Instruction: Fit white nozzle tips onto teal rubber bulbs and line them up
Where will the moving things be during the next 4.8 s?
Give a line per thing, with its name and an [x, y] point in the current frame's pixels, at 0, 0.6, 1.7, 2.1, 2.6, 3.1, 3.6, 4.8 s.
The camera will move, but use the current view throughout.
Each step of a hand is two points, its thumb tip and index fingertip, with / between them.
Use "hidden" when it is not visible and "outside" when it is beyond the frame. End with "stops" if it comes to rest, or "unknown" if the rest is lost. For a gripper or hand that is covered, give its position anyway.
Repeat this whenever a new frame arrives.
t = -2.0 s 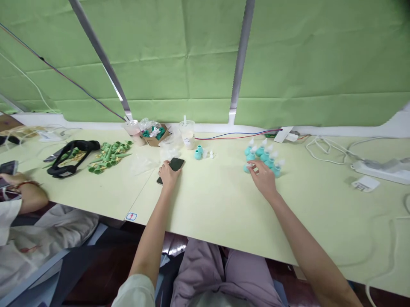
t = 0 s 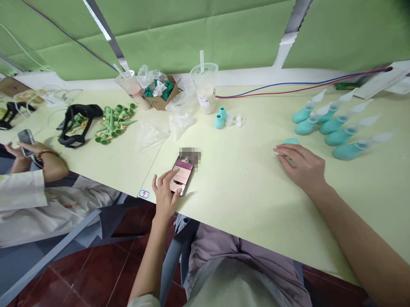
left hand: [181, 188]/[178, 172] [175, 186]/[172, 172] [171, 184]/[175, 176] [167, 185]/[170, 176] [170, 183]/[173, 175] [168, 184]/[172, 176] [172, 185]/[174, 176] [170, 198]/[173, 176]

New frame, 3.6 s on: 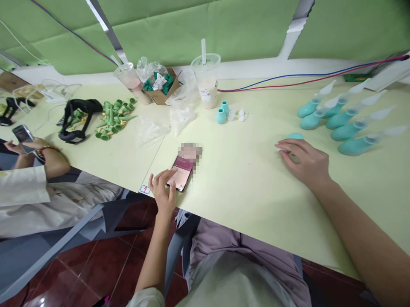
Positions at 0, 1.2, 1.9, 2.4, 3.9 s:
left hand: [173, 181]/[175, 171] [171, 194]/[174, 172] [175, 194]/[175, 171] [173, 191]/[176, 172] [179, 191]/[177, 169]

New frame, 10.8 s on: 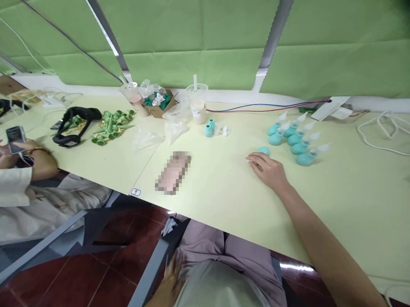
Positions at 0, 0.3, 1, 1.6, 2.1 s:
left hand: [190, 277]/[191, 260] [162, 213]/[150, 194] [181, 194]/[157, 179] [171, 195]/[161, 182] [172, 200]/[167, 186]

